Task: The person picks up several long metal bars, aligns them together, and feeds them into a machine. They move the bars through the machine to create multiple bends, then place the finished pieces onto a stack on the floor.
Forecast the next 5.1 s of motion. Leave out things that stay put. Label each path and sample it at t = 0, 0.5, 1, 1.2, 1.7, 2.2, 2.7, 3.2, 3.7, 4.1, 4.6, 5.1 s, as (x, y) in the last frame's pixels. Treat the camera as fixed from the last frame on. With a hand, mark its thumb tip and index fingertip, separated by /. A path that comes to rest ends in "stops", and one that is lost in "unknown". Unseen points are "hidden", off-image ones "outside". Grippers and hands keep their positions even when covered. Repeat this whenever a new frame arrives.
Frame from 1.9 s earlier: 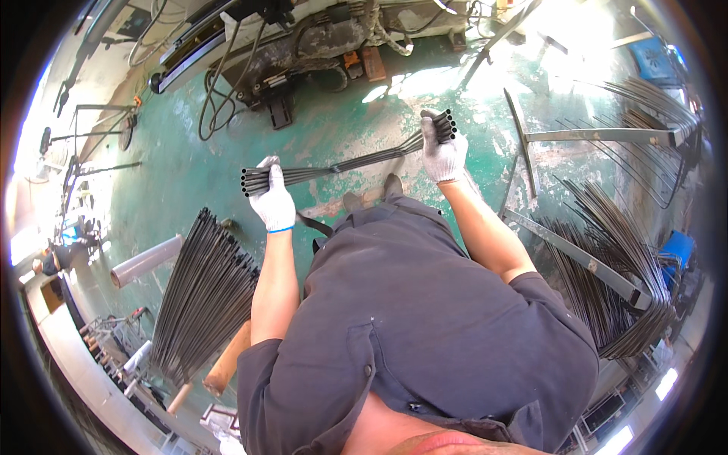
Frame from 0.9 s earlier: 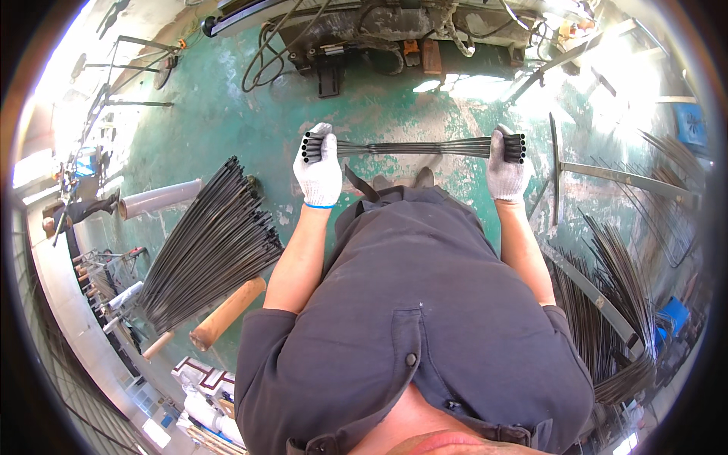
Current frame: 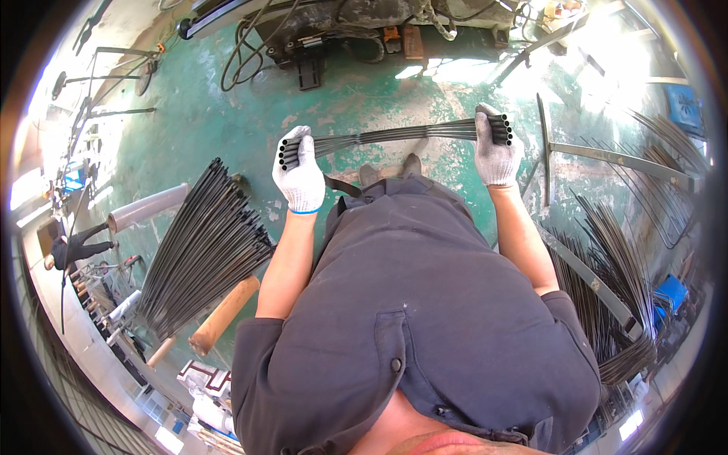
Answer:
bundle of dark metal tubes: (394, 134) (397, 132) (401, 132) (404, 132) (500, 141) (568, 183) (540, 189) (561, 173) (650, 241) (643, 257) (646, 265) (651, 272)
left hand: (306, 138)/(303, 128) (305, 131)/(302, 123) (304, 131)/(301, 123) (303, 130)/(301, 123) (349, 160)/(341, 150) (398, 100)/(407, 106) (215, 121)/(226, 129) (331, 162)/(338, 165) (420, 163)/(427, 158) (404, 158)/(408, 154) (400, 167)/(404, 164) (395, 172)/(400, 171)
right hand: (480, 117)/(481, 108) (479, 111)/(481, 105) (473, 112)/(474, 110) (460, 113)/(462, 114) (349, 89)/(364, 80) (327, 178)/(345, 137) (535, 152)/(527, 152) (490, 169)/(471, 169) (573, 210)/(541, 198) (602, 237)/(575, 222) (601, 240)/(575, 226) (596, 257)/(574, 243)

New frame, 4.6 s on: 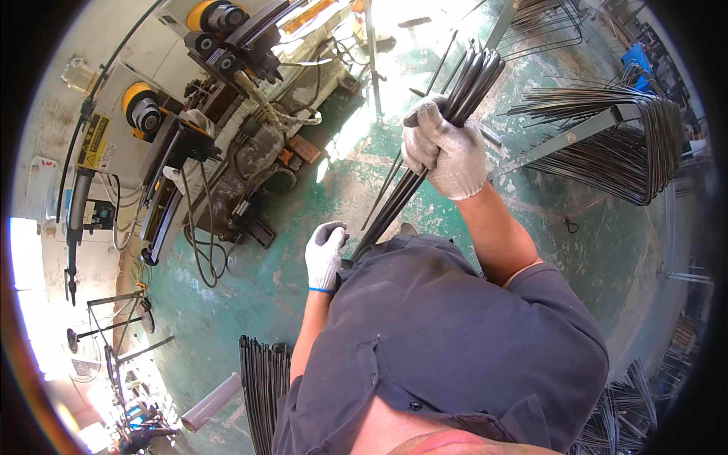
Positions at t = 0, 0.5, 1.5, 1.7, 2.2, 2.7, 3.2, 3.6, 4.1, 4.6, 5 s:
bundle of dark metal tubes: (482, 61) (485, 57) (479, 54) (484, 54) (474, 62) (477, 62) (480, 62) (508, 67) (536, 61) (571, 18) outside
left hand: (340, 230)/(342, 227) (340, 236)/(343, 233) (347, 240)/(349, 237) (346, 240)/(350, 236) (339, 240)/(343, 235) (340, 236)/(343, 232) (341, 236)/(343, 232) (361, 235)/(359, 225) (378, 192)/(376, 199) (421, 108)/(417, 105) (438, 80)/(433, 76)
right hand: (430, 105)/(415, 125) (445, 116)/(423, 133) (467, 125)/(446, 144) (466, 128)/(439, 146) (421, 118)/(402, 137) unknown

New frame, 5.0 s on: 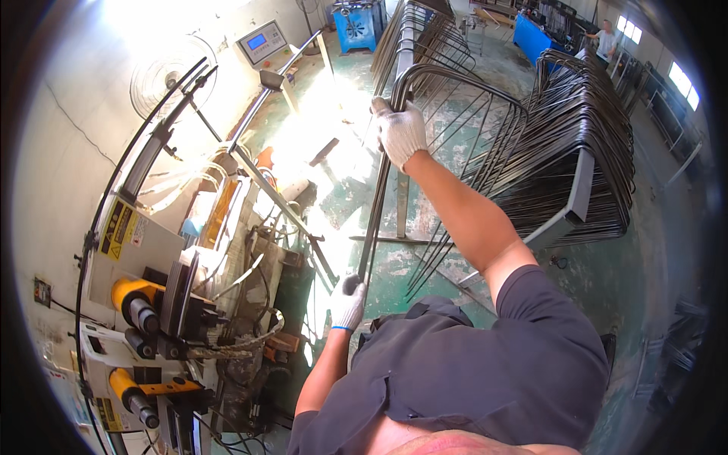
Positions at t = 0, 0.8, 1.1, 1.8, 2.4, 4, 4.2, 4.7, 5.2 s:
left hand: (363, 285)/(357, 278) (368, 282)/(362, 283) (368, 324)/(362, 325) outside unknown
right hand: (374, 101)/(373, 114) (353, 42)/(369, 40) (263, 122)/(273, 122) (335, 424)/(326, 417) outside outside outside outside outside

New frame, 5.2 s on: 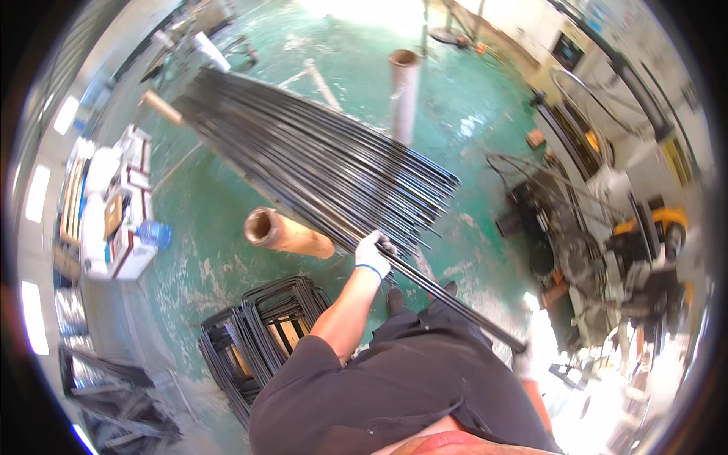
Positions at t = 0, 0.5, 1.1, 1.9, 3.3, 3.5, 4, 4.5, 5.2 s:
bundle of dark metal tubes: (358, 237) (511, 283) (622, 242) (647, 240) (653, 262) (655, 259) (648, 251) (653, 244) (638, 227)
left hand: (374, 231)/(376, 236) (434, 175)/(439, 179) (597, 125)/(601, 127) (599, 121)/(606, 132) (610, 143)/(613, 150) (612, 146)/(615, 153) (618, 156)/(618, 160) (587, 113)/(590, 122) (468, 17)/(473, 23)
right hand: (519, 346)/(528, 345) (590, 366)/(593, 365) (630, 318)/(629, 315) (660, 284)/(654, 287) (656, 264)/(649, 268) (662, 278)/(658, 279) (653, 265)/(651, 265) (657, 284)/(652, 281) (575, 331)/(569, 326)

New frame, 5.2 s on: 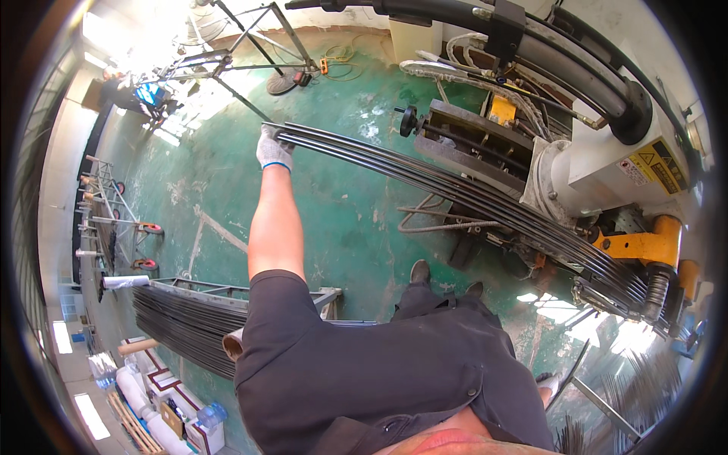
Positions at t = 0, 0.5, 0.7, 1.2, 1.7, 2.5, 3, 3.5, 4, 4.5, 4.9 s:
bundle of dark metal tubes: (609, 271) (609, 274) (611, 270) (594, 261) (608, 286) (608, 286) (639, 274) (633, 261) (637, 273) (647, 285) (647, 285)
left hand: (261, 127)/(273, 125) (270, 119)/(287, 115) (274, 129)/(293, 124) (281, 133)/(289, 124) (283, 157)/(304, 152) (535, 251)/(539, 251) (537, 246)/(545, 255) (524, 229)/(537, 230) (623, 185)/(602, 158) unknown
right hand: (563, 366)/(555, 366) (560, 353)/(557, 350) (573, 352)/(570, 352) (568, 346)/(563, 350) (566, 340)/(561, 342) (583, 323)/(579, 326) (661, 296)/(659, 287) (662, 279)/(661, 281) stops

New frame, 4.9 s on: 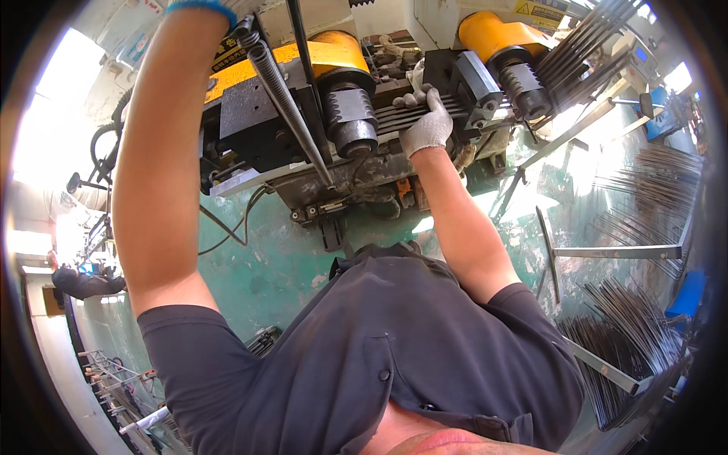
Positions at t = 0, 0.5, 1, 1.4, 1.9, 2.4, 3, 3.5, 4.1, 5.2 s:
bundle of dark metal tubes: (407, 116) (410, 118) (411, 117) (416, 116) (421, 121) (419, 125) (408, 125) (452, 151) (648, 277) hidden
left hand: outside outside outside outside outside outside (194, 11)/outside (132, 82)/(162, 37) (507, 277)/(511, 264) (538, 308)/(534, 303)
right hand: (435, 90)/(430, 90) (438, 92)/(432, 89) (434, 91)/(428, 90) (436, 91)/(429, 90) (432, 106)/(433, 100) (425, 112)/(428, 105) (418, 114)/(420, 108) (439, 145)/(441, 142) (641, 268)/(635, 269) (658, 266)/(665, 273)

